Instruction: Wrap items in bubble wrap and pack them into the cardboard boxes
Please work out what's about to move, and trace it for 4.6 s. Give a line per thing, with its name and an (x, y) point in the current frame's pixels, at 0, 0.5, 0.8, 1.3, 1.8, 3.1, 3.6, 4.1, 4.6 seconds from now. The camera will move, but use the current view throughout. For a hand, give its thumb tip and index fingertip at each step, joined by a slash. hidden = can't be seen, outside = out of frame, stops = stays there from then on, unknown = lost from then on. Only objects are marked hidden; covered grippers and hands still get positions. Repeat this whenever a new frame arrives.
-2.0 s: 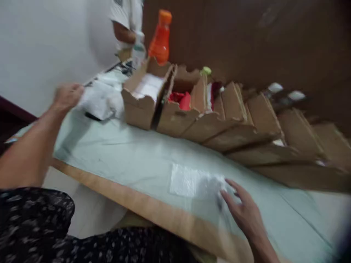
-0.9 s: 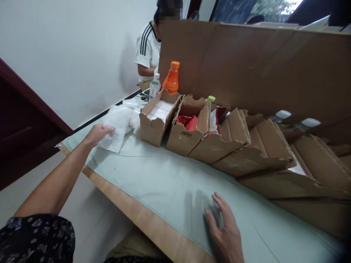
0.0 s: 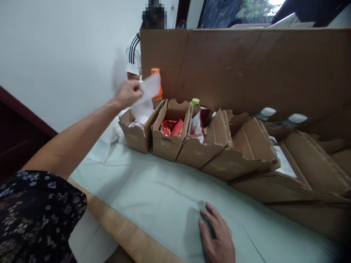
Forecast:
narrow whitish bubble wrap strip: (145, 99) (103, 138) (98, 141) stops
left hand: (138, 94)/(137, 97) (104, 141)/(103, 127) (112, 153)/(109, 133) (195, 217)/(199, 201) (192, 217)/(197, 202) (195, 219)/(197, 201) (194, 219)/(199, 203) stops
right hand: (201, 219)/(200, 211) (198, 219)/(197, 210) (199, 220)/(195, 212) outside outside unknown

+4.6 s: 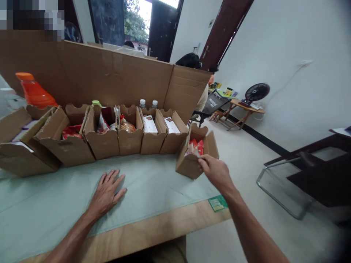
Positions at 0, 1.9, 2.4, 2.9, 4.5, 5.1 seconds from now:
narrow whitish bubble wrap strip: outside outside outside outside (85, 196) (113, 203)
cardboard box with red snack packets: (196, 152) (168, 148) stops
left hand: (124, 188)/(124, 177) (141, 180)/(143, 166) (36, 182)/(38, 170) outside outside (95, 220)/(102, 206)

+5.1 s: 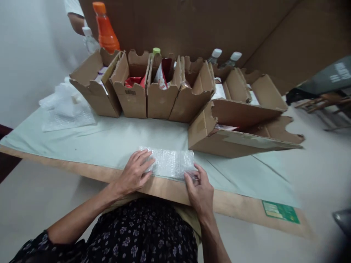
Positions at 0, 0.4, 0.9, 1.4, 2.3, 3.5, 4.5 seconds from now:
narrow whitish bubble wrap strip: (167, 163) (167, 162) (169, 163) (165, 163) (158, 167) (172, 153) (167, 157)
left hand: (148, 168)/(155, 161) (161, 168)/(166, 156) (145, 170)/(149, 155) (140, 160)/(138, 152) (143, 166)/(137, 148) (159, 172)/(168, 166) (159, 160)/(161, 152)
right hand: (188, 174)/(194, 165) (168, 165)/(164, 153) (188, 181)/(189, 168) (191, 173)/(192, 166) (183, 156)/(180, 144) (180, 170)/(182, 158) (171, 171)/(168, 163)

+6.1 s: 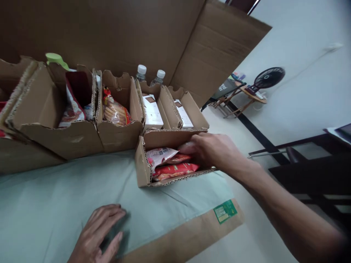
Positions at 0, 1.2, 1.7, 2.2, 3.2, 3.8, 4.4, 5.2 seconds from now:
narrow whitish bubble wrap strip: (188, 148) (183, 186) hidden hidden hidden hidden hidden hidden
cardboard box with red snack packets: (175, 159) (164, 207) hidden hidden hidden (212, 178) (234, 185) (212, 136)
left hand: (120, 230)/(127, 215) outside/(102, 211) unknown
right hand: (197, 146)/(196, 148) (202, 234)/(200, 209) unknown

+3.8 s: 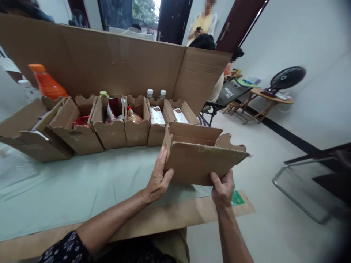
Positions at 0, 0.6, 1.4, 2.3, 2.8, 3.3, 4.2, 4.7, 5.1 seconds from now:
clear bubble wrap strip: (14, 172) (14, 172) (14, 172) (14, 172) (14, 172) (14, 172) (14, 172) (5, 177) (91, 186)
cardboard box with red snack packets: (200, 155) (227, 168) (210, 134) (199, 123) stops
cardboard box with white carton: (182, 113) (182, 113) (182, 113) (182, 113) (189, 137) (219, 192) (141, 140) stops
left hand: (171, 170)/(165, 148) (191, 160)/(191, 146) (189, 173)/(194, 161) (167, 183)/(175, 178) (159, 176)/(161, 163) (175, 188)/(173, 166) (59, 179)/(62, 169) (1, 164)/(2, 160) (51, 197)/(49, 199)
right hand: (210, 171)/(216, 164) (215, 200)/(238, 194) (208, 150)/(217, 143) (207, 137)/(210, 131) (202, 155)/(197, 154) unknown

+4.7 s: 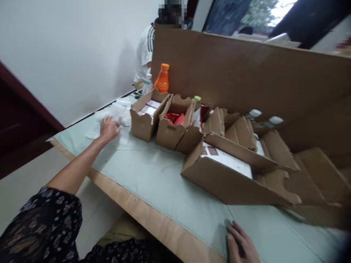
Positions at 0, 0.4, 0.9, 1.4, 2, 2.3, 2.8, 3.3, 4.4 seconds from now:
clear bubble wrap strip: (108, 134) (149, 176) (191, 221) (182, 226) (109, 144) (101, 141) stops
wide bubble wrap sheet: (112, 113) (112, 113) (112, 113) (112, 113) (112, 113) (112, 113) (103, 111) (96, 127) (113, 128)
left hand: (118, 129)/(119, 126) (149, 181)/(144, 179) (194, 250)/(185, 208) (179, 232)/(180, 218) (92, 141)/(97, 141) (112, 122)/(109, 116) (93, 114)/(94, 112) (88, 117)/(79, 112) (107, 144)/(105, 126)

